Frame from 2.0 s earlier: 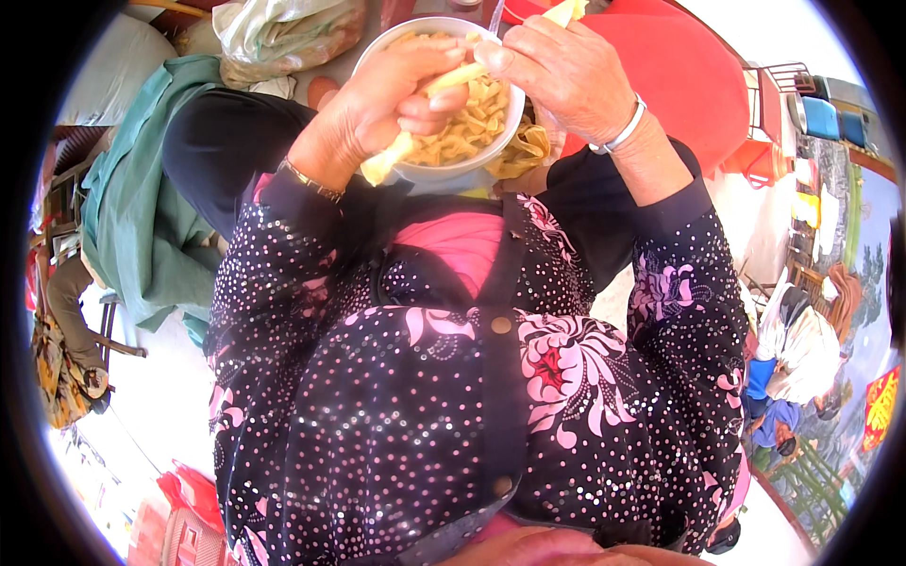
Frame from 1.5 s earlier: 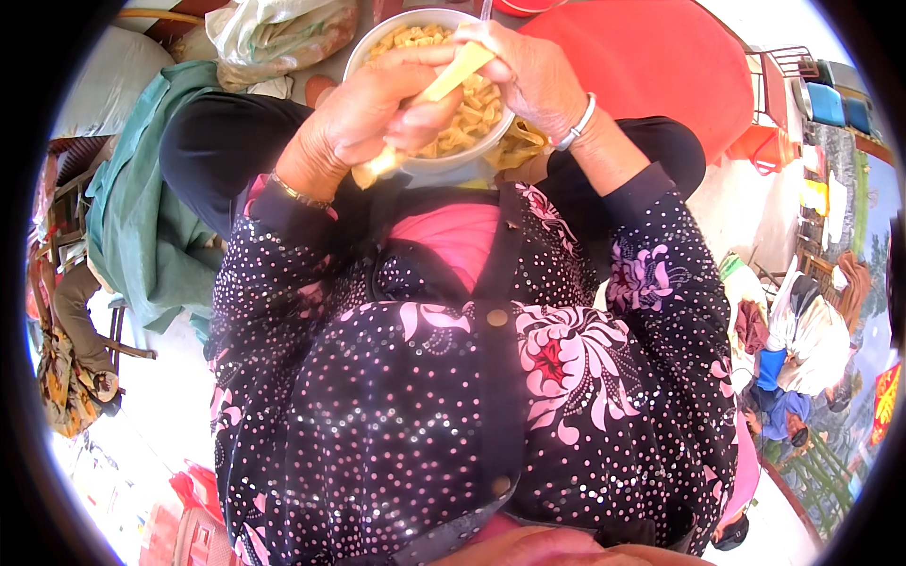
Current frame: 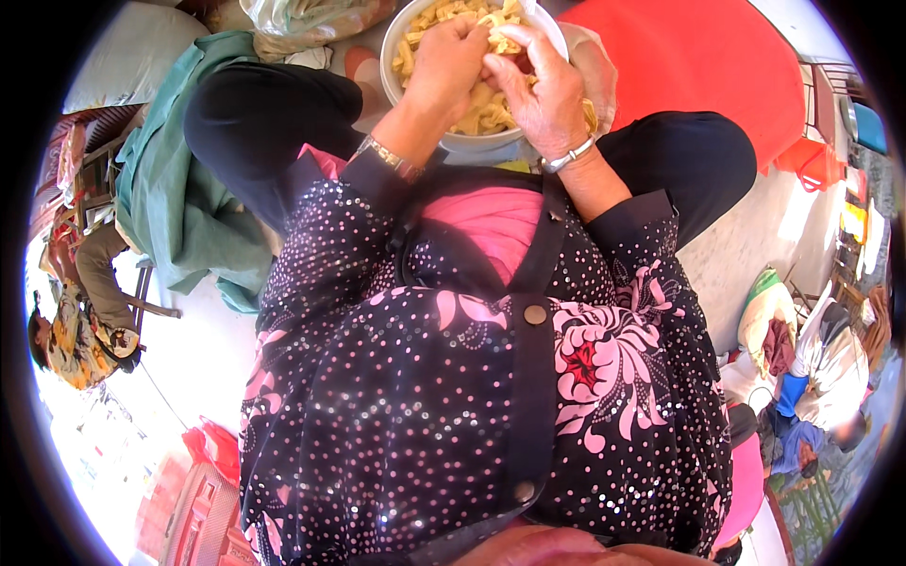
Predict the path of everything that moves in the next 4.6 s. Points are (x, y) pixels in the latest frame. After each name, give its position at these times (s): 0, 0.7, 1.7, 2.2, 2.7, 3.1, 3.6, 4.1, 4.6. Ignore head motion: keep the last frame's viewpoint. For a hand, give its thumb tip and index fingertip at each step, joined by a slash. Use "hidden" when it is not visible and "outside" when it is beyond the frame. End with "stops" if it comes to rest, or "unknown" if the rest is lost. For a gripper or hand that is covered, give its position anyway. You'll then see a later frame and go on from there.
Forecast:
yellow tofu skin strip: (498, 31) (490, 42) (504, 69) (507, 67) (520, 79) (532, 78) (531, 71) (543, 85) (550, 70)
left hand: (489, 22)/(497, 42) (490, 51)/(492, 42) (505, 81)/(500, 56) (498, 77)/(506, 55) (521, 87)/(527, 67) (533, 87)/(540, 67) (524, 77)/(535, 62) (539, 98)/(554, 76) (522, 78)/(530, 55)
right hand: (489, 59)/(501, 38) (499, 56)/(509, 51) (508, 70)/(518, 66) (520, 69)/(516, 61) (529, 72)/(518, 77) (550, 61)/(541, 64) (550, 51)/(526, 68) (560, 56)/(549, 68) (522, 76)/(510, 93)

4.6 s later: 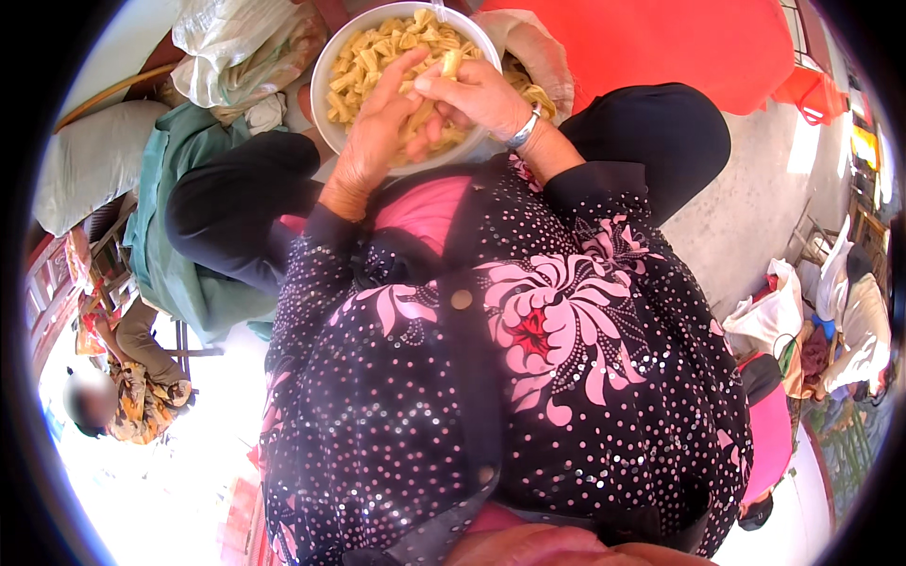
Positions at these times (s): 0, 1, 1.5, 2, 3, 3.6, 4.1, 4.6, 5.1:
yellow tofu skin strip: (449, 65) (426, 93) (442, 85) (439, 92) outside (466, 42) hidden hidden hidden
left hand: (418, 88)/(427, 56) (404, 101)/(412, 89) (413, 110)/(425, 89) (412, 108)/(413, 91) outside (357, 73)/(359, 64) (415, 155)/(426, 147) (419, 152)/(427, 143) (421, 153)/(432, 135)
right hand: (421, 83)/(418, 101) (437, 76)/(421, 86) (456, 54)/(451, 77) (433, 93)/(428, 100) outside (453, 71)/(468, 60) (455, 131)/(459, 130) (521, 74)/(522, 77) (516, 117)/(518, 118)

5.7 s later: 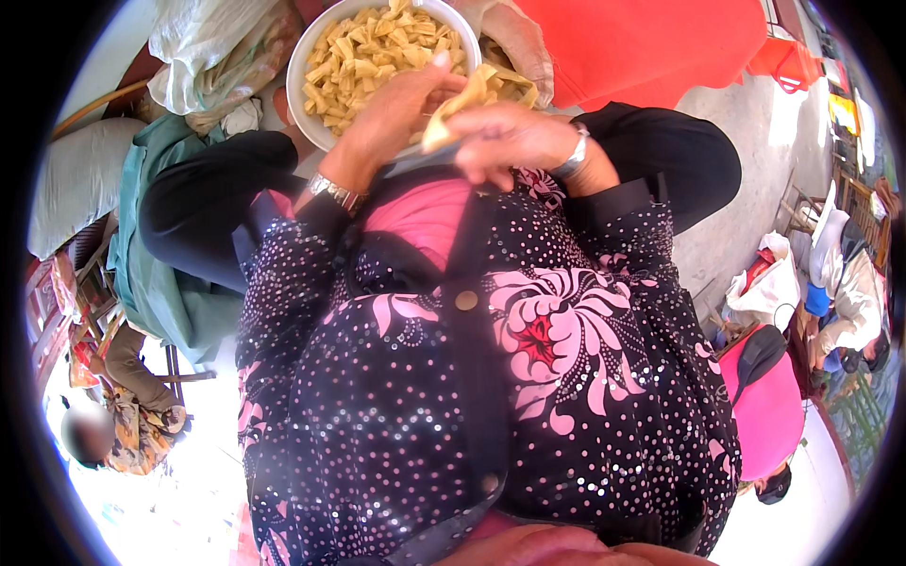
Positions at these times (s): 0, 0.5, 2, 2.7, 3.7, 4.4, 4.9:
long yellow tofu skin strip: (460, 105) (502, 44) outside (461, 6) outside outside outside
left hand: (452, 67)/(470, 81) (485, 36)/(508, 30) (468, 32)/(510, 60) outside unknown
right hand: (457, 157)/(429, 142) (567, 26)/(500, 31) outside outside unknown

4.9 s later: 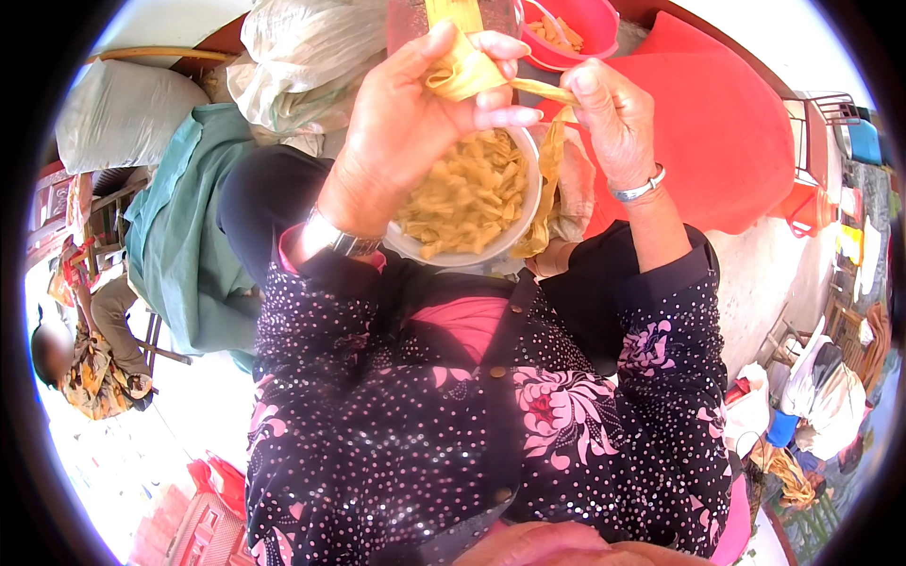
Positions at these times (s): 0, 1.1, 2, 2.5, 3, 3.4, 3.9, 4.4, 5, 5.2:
long yellow tofu skin strip: (488, 79) (479, 74) outside (537, 82) (493, 176) (470, 158) (464, 176) (468, 197) (487, 189) (480, 174)
left hand: (442, 20)/(509, 45) (422, 21)/(486, 58) outside (410, 95)/(408, 99) (454, 157)/(478, 173) (459, 179)/(466, 176) (467, 181)/(470, 169) (456, 162)/(475, 156) (480, 189)/(498, 151) (499, 178)/(507, 153)
right hand: (574, 73)/(566, 98) (521, 96)/(530, 105) outside/(529, 4) (509, 28)/(514, 39) (408, 279)/(412, 271) (492, 150)/(490, 167) (484, 171)/(479, 181) (486, 185)/(485, 191) (512, 175)/(488, 185) (507, 173)/(489, 179)

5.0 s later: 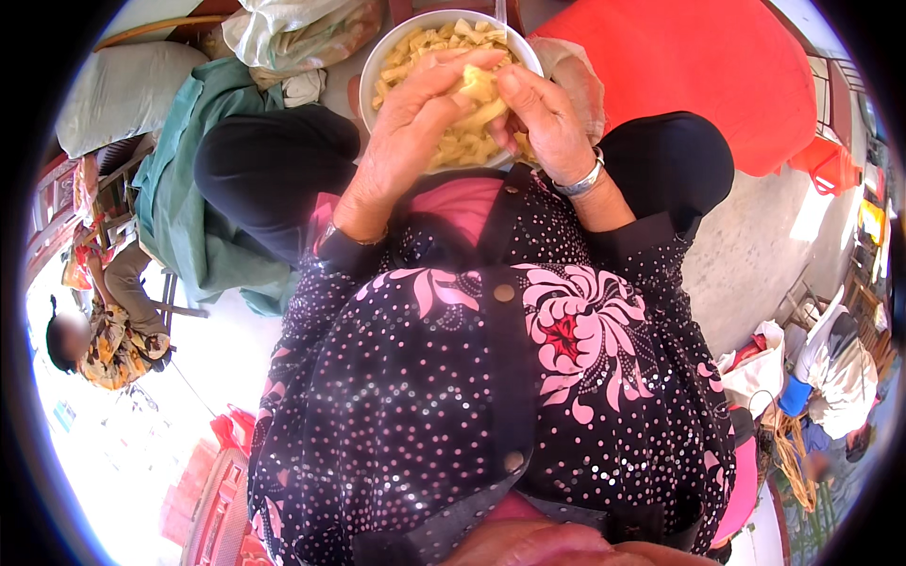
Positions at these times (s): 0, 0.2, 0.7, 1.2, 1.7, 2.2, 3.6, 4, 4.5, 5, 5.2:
long yellow tofu skin strip: (478, 93) (469, 78) (463, 104) (460, 96) (471, 99) (472, 99) (565, 67) (481, 131) (438, 106) (420, 114) (542, 129)
left hand: (468, 89)/(488, 52) (488, 75)/(499, 56) (429, 57)/(491, 66) (428, 52)/(489, 68) (399, 49)/(459, 53) (445, 73)/(465, 80) (426, 72)/(423, 74) (481, 102)/(499, 123) (423, 118)/(451, 109) (425, 124)/(424, 112) (424, 128)/(423, 120)
right hand: (506, 78)/(481, 92) (500, 75)/(482, 86) (504, 97)/(501, 107) (501, 112)/(509, 119) (523, 131)/(530, 137) (493, 119)/(494, 133) outside (382, 221)/(396, 201) (436, 141)/(451, 133) (430, 106)/(440, 126) (426, 118)/(442, 122)

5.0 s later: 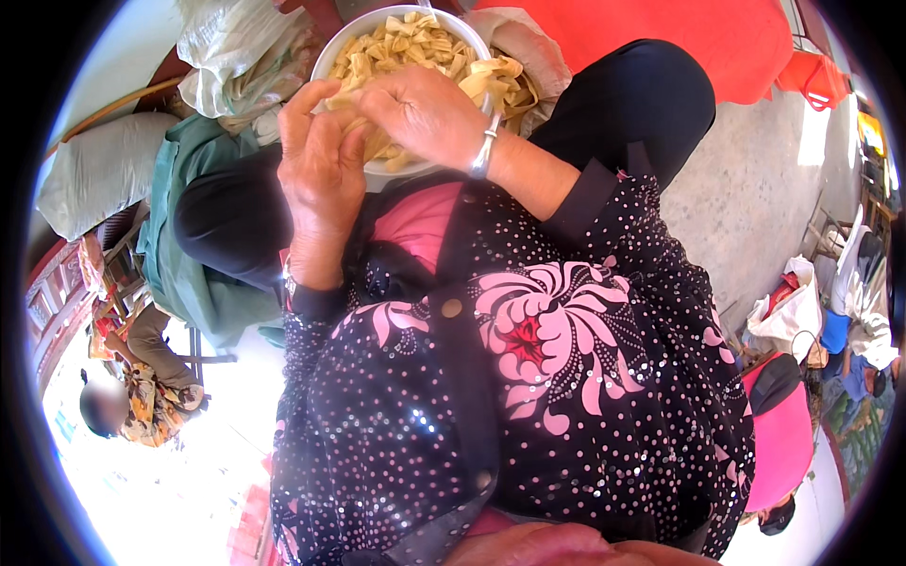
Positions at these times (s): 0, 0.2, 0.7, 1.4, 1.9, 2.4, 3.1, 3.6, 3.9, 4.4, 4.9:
long yellow tofu skin strip: (354, 110) (482, 91) (383, 110) (404, 99) (402, 99) (393, 110) (408, 96) (389, 97) outside outside outside
left hand: (360, 118)/(354, 107) (365, 123)/(361, 116) (361, 105)/(359, 109) (368, 80)/(408, 62) (373, 74)/(416, 65) (354, 72)/(414, 68) (360, 75)/(394, 79) (338, 83)/(351, 84) (287, 3)/(303, 1) outside (391, 83)/(393, 92)
right hand: (361, 100)/(382, 118) (360, 112)/(384, 114) (384, 126)/(387, 104) (417, 89)/(412, 112) (409, 94)/(420, 72) (433, 99)/(442, 92) (452, 99)/(462, 94) (419, 103)/(440, 112) outside outside (378, 4)/(390, 3)

